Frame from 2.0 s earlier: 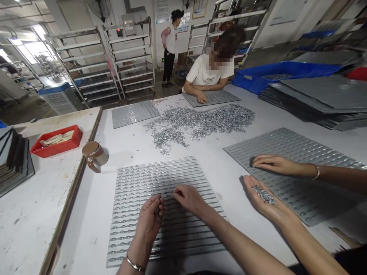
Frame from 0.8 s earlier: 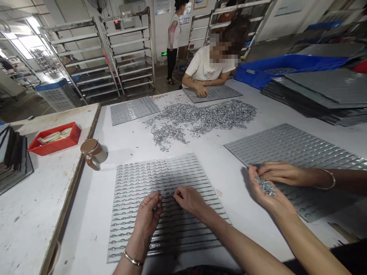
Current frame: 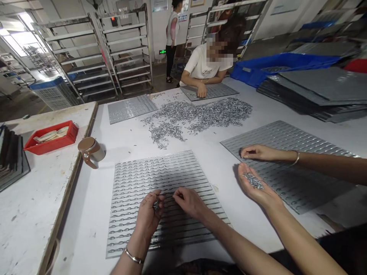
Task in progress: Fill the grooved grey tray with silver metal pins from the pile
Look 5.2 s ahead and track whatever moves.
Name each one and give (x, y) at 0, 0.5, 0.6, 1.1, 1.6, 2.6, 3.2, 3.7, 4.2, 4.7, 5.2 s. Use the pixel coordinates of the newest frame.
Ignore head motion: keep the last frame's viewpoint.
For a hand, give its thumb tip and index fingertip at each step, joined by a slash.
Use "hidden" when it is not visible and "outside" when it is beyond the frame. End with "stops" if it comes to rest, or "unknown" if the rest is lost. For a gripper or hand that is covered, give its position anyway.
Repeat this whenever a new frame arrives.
handful of silver metal pins: (156, 205) (160, 210) (161, 206) (156, 206) (160, 214) (151, 207) (156, 217) (161, 224) (166, 224) (155, 223) (167, 233)
left hand: (159, 192)/(159, 191) (169, 199)/(167, 198) (173, 202)/(168, 203) (159, 193)/(159, 192) (164, 196)/(165, 202) (161, 201)/(160, 201) (159, 204)/(161, 202) (168, 211)/(168, 213) (175, 218)/(171, 220) (158, 208)/(158, 206) (177, 222)/(172, 227)
right hand: (176, 195)/(176, 200) (173, 195)/(172, 198) (174, 200)/(173, 203) (177, 199)/(175, 202) (173, 199)/(171, 201) (178, 205)/(176, 205) (180, 208)/(179, 213) (175, 210)/(172, 211) (178, 221)/(179, 223) (181, 213)/(178, 217) (180, 223)/(178, 225)

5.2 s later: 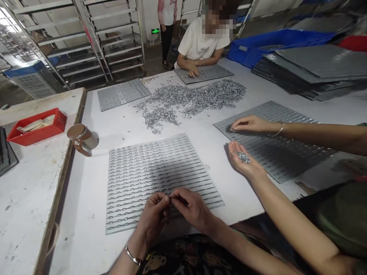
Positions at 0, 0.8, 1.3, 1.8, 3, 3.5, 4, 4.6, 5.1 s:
handful of silver metal pins: (161, 208) (159, 211) hidden hidden (150, 208) (148, 208) (146, 210) (162, 211) (150, 214)
left hand: (170, 197)/(166, 203) (157, 193)/(165, 197) unknown
right hand: (173, 199)/(172, 201) (176, 196)/(177, 198) (224, 156)/(209, 161) (183, 188)/(181, 193) (176, 194)/(175, 200) (179, 195)/(175, 197) (171, 196)/(175, 201) (179, 203)/(179, 210) (180, 205)/(182, 211)

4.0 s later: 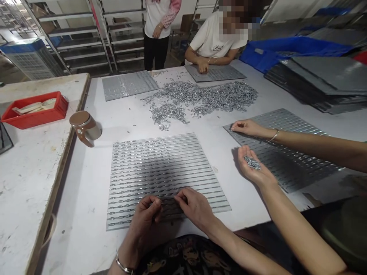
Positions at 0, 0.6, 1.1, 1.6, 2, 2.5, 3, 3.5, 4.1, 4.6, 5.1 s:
handful of silver metal pins: (151, 209) (168, 210) (156, 213) (177, 235) (173, 235) (163, 240) (155, 237) (158, 234) (156, 231) (165, 223) (171, 171)
left hand: (161, 200)/(159, 207) (176, 200)/(174, 207) (158, 197)/(157, 203) (191, 242)/(184, 233) (178, 224)/(178, 235) (170, 226)/(172, 239) (164, 229)/(162, 236) (169, 229)/(168, 230) (165, 221)/(165, 232) (165, 208)/(172, 211) (175, 149)/(177, 161)
right hand: (176, 196)/(179, 201) (187, 204)/(187, 211) (184, 205)/(186, 211) (186, 232)/(185, 236) (184, 231)/(185, 241) (184, 233)/(179, 233) (176, 213)/(176, 219) (178, 215)/(177, 218) (184, 210)/(183, 216) (181, 214)/(177, 216) (178, 164)/(176, 168)

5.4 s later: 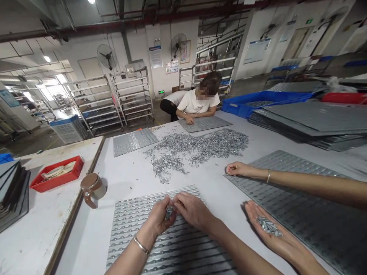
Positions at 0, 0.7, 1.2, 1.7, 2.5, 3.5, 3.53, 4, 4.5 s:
handful of silver metal pins: (169, 212) (167, 202) (155, 199) (158, 201) (158, 200) (166, 200) (165, 200) (158, 202) (162, 208)
left hand: (170, 193)/(174, 204) (172, 189)/(171, 196) (158, 189)/(157, 188) (166, 190)/(164, 192) (163, 189)/(161, 192) (170, 188)/(168, 193) (169, 187)/(167, 193) (164, 192)/(161, 193) (171, 197)/(168, 200)
right hand: (176, 204)/(176, 209) (172, 190)/(170, 194) (175, 193)/(173, 195) (172, 191)/(170, 192) (174, 196)/(173, 199) (172, 194)/(175, 198) (172, 193)/(175, 198) (175, 200)/(174, 204) (171, 196)/(173, 201)

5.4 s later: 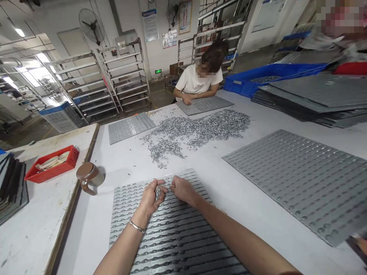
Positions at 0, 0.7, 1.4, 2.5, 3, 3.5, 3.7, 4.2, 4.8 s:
handful of silver metal pins: (158, 193) (156, 196) (153, 200) (158, 201) (163, 203) (155, 200) (156, 201) (167, 209) (154, 200)
left hand: (157, 178)/(164, 181) (163, 184)/(160, 185) (159, 186)/(158, 189) (163, 188)/(160, 192) (171, 192)/(168, 195) (159, 190)/(158, 189) (161, 190)/(160, 190) (167, 186)/(175, 196) (157, 190)/(158, 190)
right hand: (172, 185)/(172, 186) (176, 185)/(176, 191) (175, 184)/(176, 186) (176, 191)/(175, 195) (172, 190)/(173, 196) (178, 195)/(177, 199) (177, 194)/(177, 198) (172, 203)/(172, 207) (178, 200)/(175, 203)

